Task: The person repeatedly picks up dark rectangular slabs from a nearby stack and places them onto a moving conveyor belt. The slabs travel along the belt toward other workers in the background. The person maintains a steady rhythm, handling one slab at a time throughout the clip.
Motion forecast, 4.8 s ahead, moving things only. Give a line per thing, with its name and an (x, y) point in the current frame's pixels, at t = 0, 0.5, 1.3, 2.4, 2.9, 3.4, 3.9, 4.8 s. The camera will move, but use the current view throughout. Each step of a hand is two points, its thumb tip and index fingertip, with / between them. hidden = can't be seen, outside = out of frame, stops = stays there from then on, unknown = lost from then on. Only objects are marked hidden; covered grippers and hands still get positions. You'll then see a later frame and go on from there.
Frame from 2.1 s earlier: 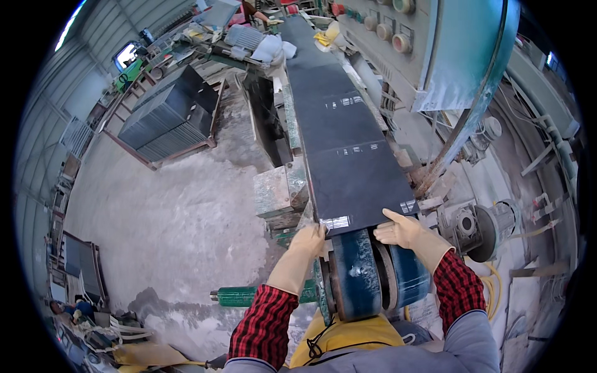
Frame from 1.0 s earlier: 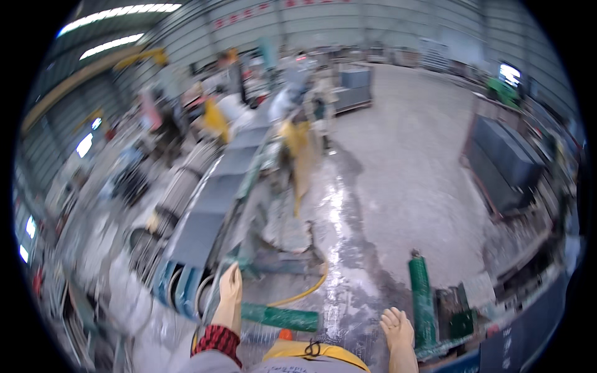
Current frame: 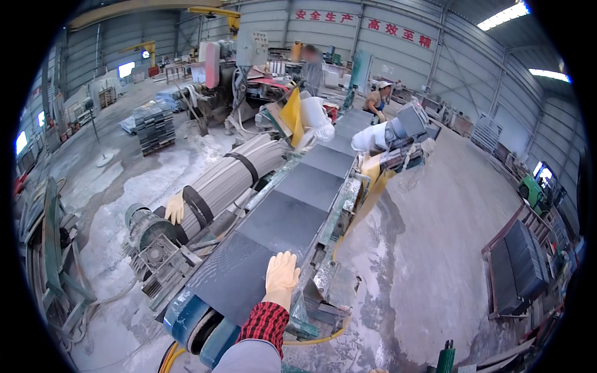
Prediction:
left hand: (298, 268)/(294, 257) (263, 324)/(258, 308) (237, 302)/(228, 291) (230, 308)/(222, 297) (227, 311)/(219, 299) (225, 314)/(217, 302) (223, 316)/(215, 303) (196, 293)/(187, 284)
right hand: (389, 366)/(378, 363) (364, 350)/(356, 349) (360, 357)/(353, 357) outside/(358, 371) (363, 370)/(357, 371) (361, 371)/(357, 371) (362, 370)/(359, 370) outside

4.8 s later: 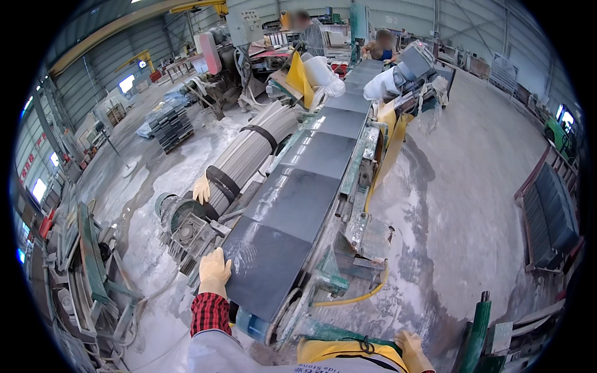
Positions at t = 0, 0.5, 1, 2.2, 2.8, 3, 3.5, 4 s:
dark stone slab: (262, 266) (262, 266) (253, 278) outside hidden hidden hidden hidden
left hand: (229, 263)/(220, 256) (211, 299)/(210, 299) (215, 293)/(222, 290) (406, 369)/(418, 348) outside outside outside outside
right hand: (404, 331)/(402, 332) (401, 331)/(401, 331) (396, 326)/(394, 326) outside/(434, 362) outside unknown

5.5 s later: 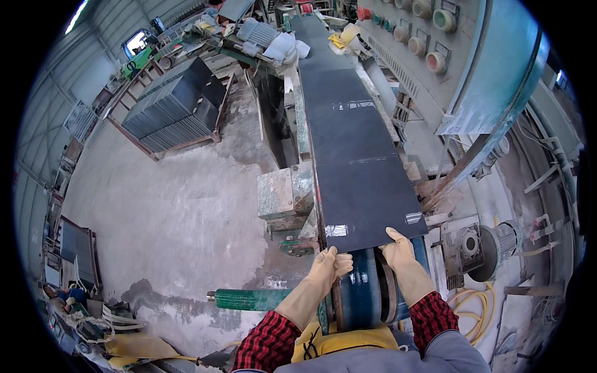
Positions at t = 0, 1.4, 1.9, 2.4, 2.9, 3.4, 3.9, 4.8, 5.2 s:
left hand: (336, 246)/(340, 254) (250, 364)/(259, 359) outside outside outside outside outside outside outside
right hand: (388, 230)/(386, 223) (315, 261)/(302, 272) (276, 321)/(271, 325) outside outside outside outside (272, 371)/outside (273, 364)/(276, 370)

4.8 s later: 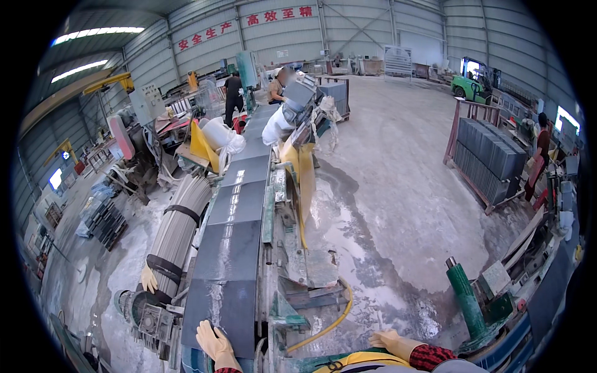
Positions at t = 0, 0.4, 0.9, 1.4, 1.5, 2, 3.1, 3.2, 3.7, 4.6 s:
dark stone slab: (220, 315) (220, 315) (220, 315) (220, 315) (220, 315) (220, 315) (220, 315) (220, 315) (220, 336) (208, 336)
left hand: (217, 329)/(207, 321) (216, 329)/(208, 323) (213, 336)/(206, 330) (218, 335)/(210, 328) (216, 336)/(208, 330) (216, 340)/(207, 333) (195, 334)/(184, 329) (194, 336)/(184, 329) outside/(194, 372) (195, 354)/(198, 338)

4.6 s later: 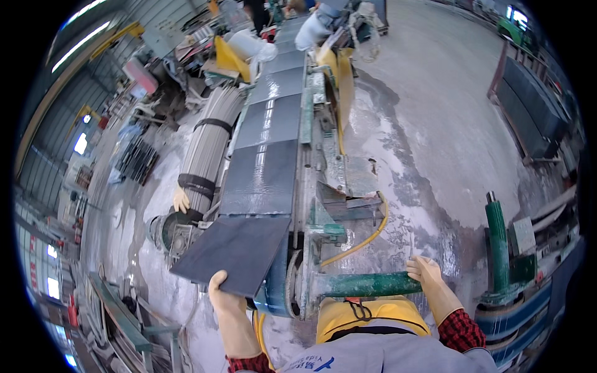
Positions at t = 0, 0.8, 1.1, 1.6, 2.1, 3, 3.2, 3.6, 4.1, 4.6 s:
dark stone slab: (235, 252) (526, 283) (545, 322) (533, 339) (545, 321) (552, 309) (552, 308) (557, 297) stops
left hand: (223, 276)/(226, 257) (457, 276)/(459, 268) (520, 297)/(520, 291) (522, 304)/(521, 301) (525, 297)/(519, 305) (532, 287)/(529, 294) (532, 287)/(526, 291) (514, 271)/(508, 272) (449, 258)/(441, 256) (345, 245)/(343, 235)
right hand: (417, 257)/(413, 257) (491, 299)/(493, 282) (509, 343)/(515, 334) (508, 348)/(508, 344) (518, 334)/(517, 331) (528, 324)/(526, 321) (526, 322)/(524, 316) (539, 327)/(535, 322) (513, 282)/(503, 278) (475, 269)/(466, 265)

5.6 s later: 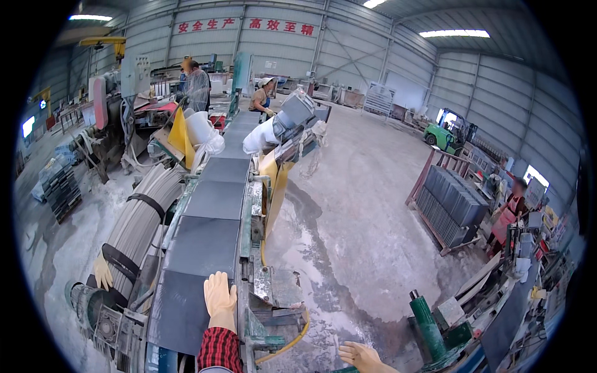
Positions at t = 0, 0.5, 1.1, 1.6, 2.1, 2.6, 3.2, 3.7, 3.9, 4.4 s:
left hand: (234, 287)/(224, 274) (231, 343)/(220, 329) (198, 337)/(185, 329) (197, 341)/(185, 334) (197, 341)/(187, 334) unknown
right hand: (354, 344)/(345, 345) (339, 350)/(332, 353) (336, 350)/(329, 355) (336, 349)/(332, 355) (332, 353)/(331, 357) (332, 360)/(329, 356) (332, 350)/(328, 354) stops

